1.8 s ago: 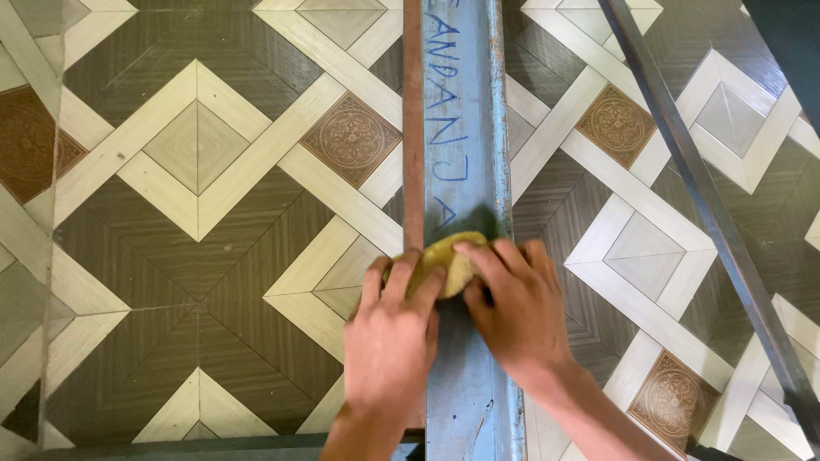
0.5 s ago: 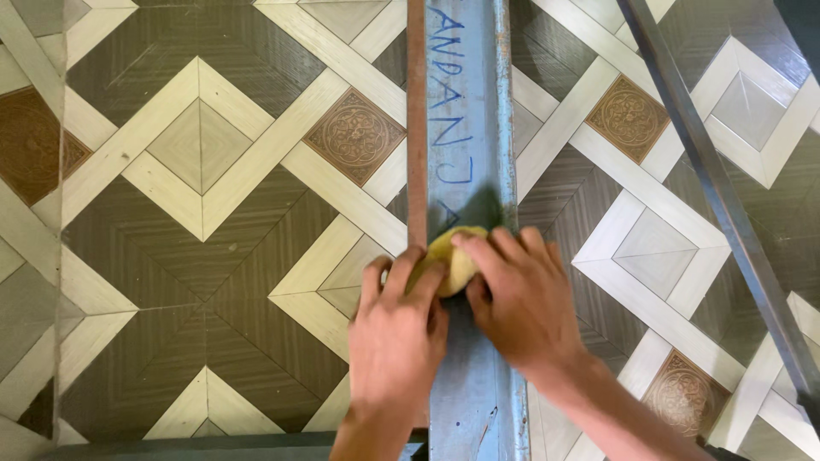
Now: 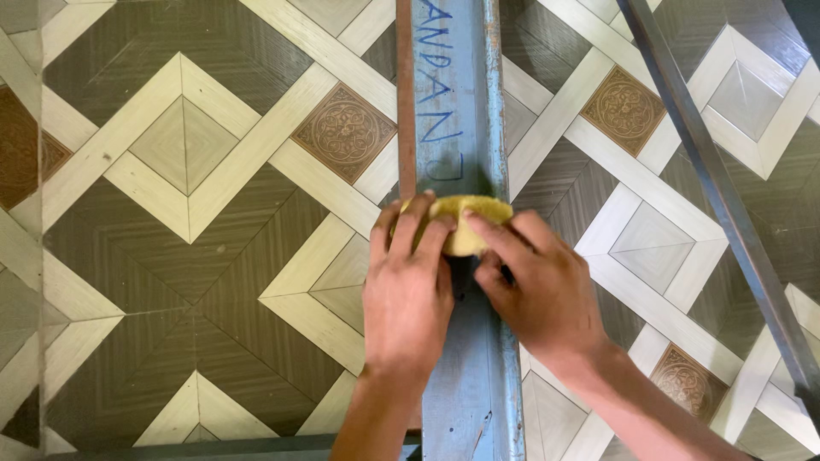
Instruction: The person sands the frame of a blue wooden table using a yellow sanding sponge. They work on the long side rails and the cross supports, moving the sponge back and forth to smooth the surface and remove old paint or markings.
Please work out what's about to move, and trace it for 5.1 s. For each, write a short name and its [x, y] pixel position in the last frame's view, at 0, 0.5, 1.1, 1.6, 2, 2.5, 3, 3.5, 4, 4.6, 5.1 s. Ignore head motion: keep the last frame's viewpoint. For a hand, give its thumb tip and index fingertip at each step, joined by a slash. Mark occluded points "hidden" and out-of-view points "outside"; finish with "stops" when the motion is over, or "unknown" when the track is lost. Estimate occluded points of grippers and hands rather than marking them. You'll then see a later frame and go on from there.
yellow sponge: [461, 222] [476, 84] [495, 155] [507, 146] [504, 187] [511, 201] [506, 282] [507, 375] [451, 294] [474, 446] [441, 356]
left hand: [434, 261]/[448, 220] [473, 114]/[487, 68] [485, 187]/[499, 150] [518, 163]/[515, 95] [494, 197]/[492, 140] [501, 237]/[491, 182] [497, 304]/[518, 244] [533, 318]/[561, 273] [457, 261]/[468, 246] [483, 395]/[486, 392] [443, 325]/[448, 313]
right hand: [490, 263]/[471, 216] [516, 107]/[496, 69] [521, 182]/[516, 149] [532, 147]/[499, 137] [511, 208]/[490, 204] [532, 200]/[508, 170] [509, 287]/[487, 264] [492, 347]/[483, 314] [462, 269]/[453, 260] outside/[461, 417] [452, 363]/[445, 340]

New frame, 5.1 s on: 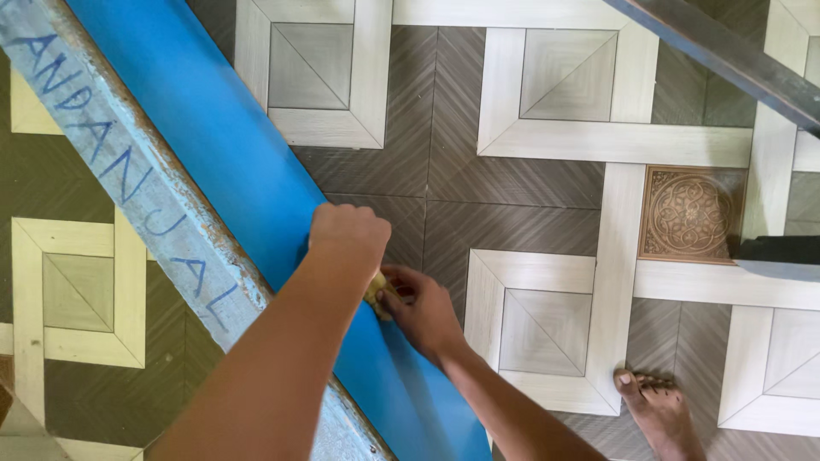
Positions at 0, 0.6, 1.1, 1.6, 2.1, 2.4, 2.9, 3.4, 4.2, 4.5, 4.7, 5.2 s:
yellow sponge: [377, 289] [415, 368] [441, 368] [435, 303] [442, 384] [425, 372] [348, 182] [347, 205] [364, 255] [311, 181] [288, 170] [323, 207]
left hand: [365, 259]/[371, 243] [389, 345]/[396, 334] [415, 332]/[426, 320] [421, 276]/[424, 260] [430, 345]/[430, 342] [414, 332]/[418, 325] [322, 173]/[331, 155] [309, 233]/[315, 212] [342, 258]/[341, 248] [341, 218]/[342, 201] [330, 220]/[321, 176] [334, 243]/[336, 215]
right hand: [383, 292]/[379, 271] [430, 389]/[423, 351] [464, 387]/[448, 348] [437, 305]/[437, 278] [456, 401]/[452, 365] [444, 388]/[440, 354] [348, 198]/[337, 157] [378, 269]/[362, 249] [370, 273]/[365, 243] [345, 227]/[328, 215] [327, 201]/[309, 169] [351, 241]/[345, 218]

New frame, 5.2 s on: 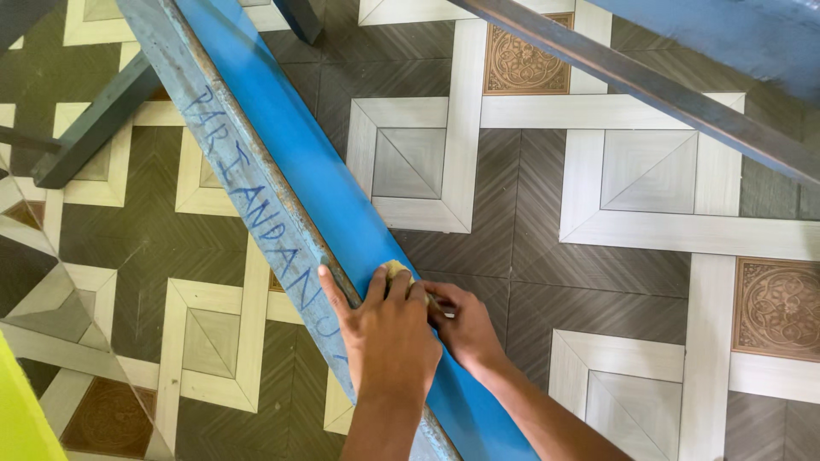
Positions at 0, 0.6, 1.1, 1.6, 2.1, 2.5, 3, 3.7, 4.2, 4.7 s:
yellow sponge: [400, 279] [366, 257] [365, 245] [384, 241] [333, 193] [334, 179] [325, 138] [298, 110] [369, 184] [328, 137]
left hand: [413, 315]/[413, 288] [397, 312]/[388, 247] [404, 293]/[388, 231] [416, 307]/[397, 230] [398, 300]/[359, 224] [350, 202]/[328, 155] [322, 156]/[307, 118] [333, 176]/[305, 105] [339, 189]/[339, 184] [337, 183]/[325, 139]
right hand: [424, 307]/[417, 285] [390, 271]/[381, 261] [401, 256]/[386, 263] [415, 229]/[396, 242] [357, 217]/[353, 187] [370, 233]/[361, 204] [344, 171]/[340, 149] [329, 136]/[324, 115] [390, 213]/[387, 196] [348, 158]/[348, 147]

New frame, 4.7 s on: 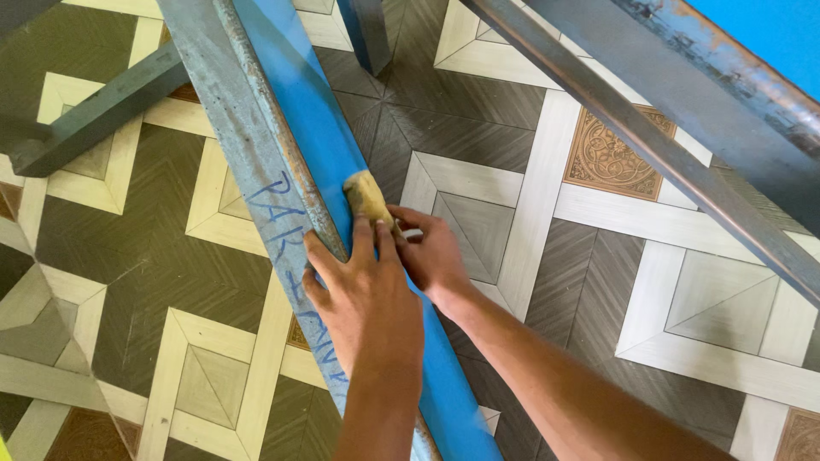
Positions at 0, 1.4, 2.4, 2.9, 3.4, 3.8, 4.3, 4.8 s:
yellow sponge: [370, 207] [380, 328] [292, 180] [307, 197] [381, 330] outside outside [428, 417]
left hand: [382, 272]/[372, 218] [400, 365]/[373, 356] [305, 219]/[293, 208] [319, 239]/[310, 224] [389, 366]/[382, 348] outside outside [432, 452]/[401, 418]
right hand: [386, 228]/[384, 210] [441, 334]/[399, 320] [310, 171]/[289, 166] [330, 192]/[304, 189] [407, 330]/[375, 327] outside/[451, 460] outside [476, 424]/[450, 399]

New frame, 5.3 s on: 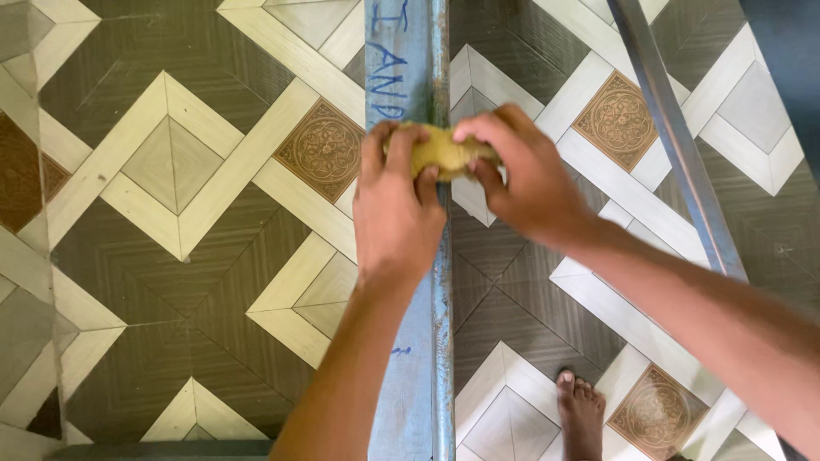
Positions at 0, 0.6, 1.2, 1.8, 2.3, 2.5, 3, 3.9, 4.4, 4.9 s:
yellow sponge: [438, 151] [460, 79] [450, 230] [456, 166] [468, 185] [451, 198] [444, 237] [476, 112] [432, 105] [451, 72]
left hand: [426, 172]/[421, 133] [435, 110]/[434, 81] [428, 260]/[431, 230] [428, 206]/[444, 174] [435, 182]/[445, 176] [435, 174]/[447, 163] [433, 204]/[440, 196] [464, 54]/[469, 54] [432, 49]/[437, 51] [439, 31]/[450, 31]
right hand: [477, 165]/[459, 138] [488, 94]/[474, 67] [487, 250]/[470, 224] [483, 187]/[465, 159] [471, 215]/[466, 179] [431, 239]/[450, 203] [418, 279]/[439, 237] [445, 285]/[438, 215] [416, 264]/[411, 198] [415, 143]/[434, 84]

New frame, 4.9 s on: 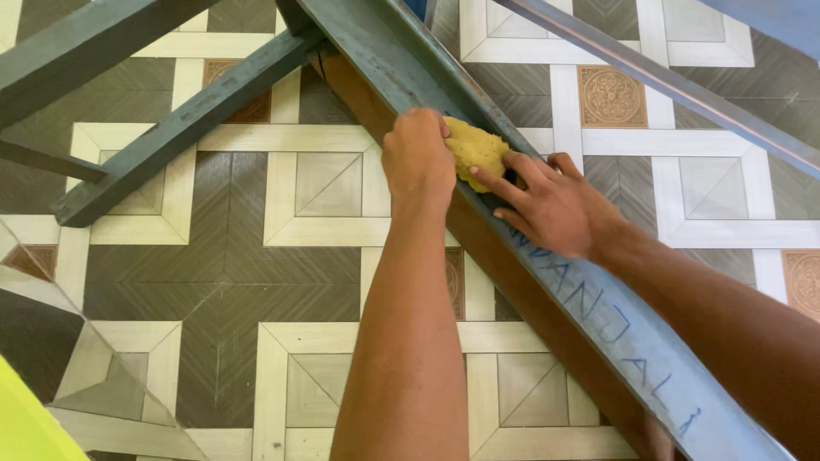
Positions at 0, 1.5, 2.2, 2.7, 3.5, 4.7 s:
yellow sponge: [471, 152] [452, 123] [390, 59] [409, 68] [435, 83] [444, 121]
left hand: [434, 139]/[440, 133] [429, 119]/[430, 104] [375, 66]/[371, 48] [392, 79]/[389, 62] [419, 81]/[420, 70] [427, 131]/[420, 118]
right hand: [497, 214]/[474, 169] [457, 163]/[462, 120] [400, 82]/[398, 58] [426, 89]/[426, 61] [442, 113]/[450, 85] [462, 141]/[457, 116]

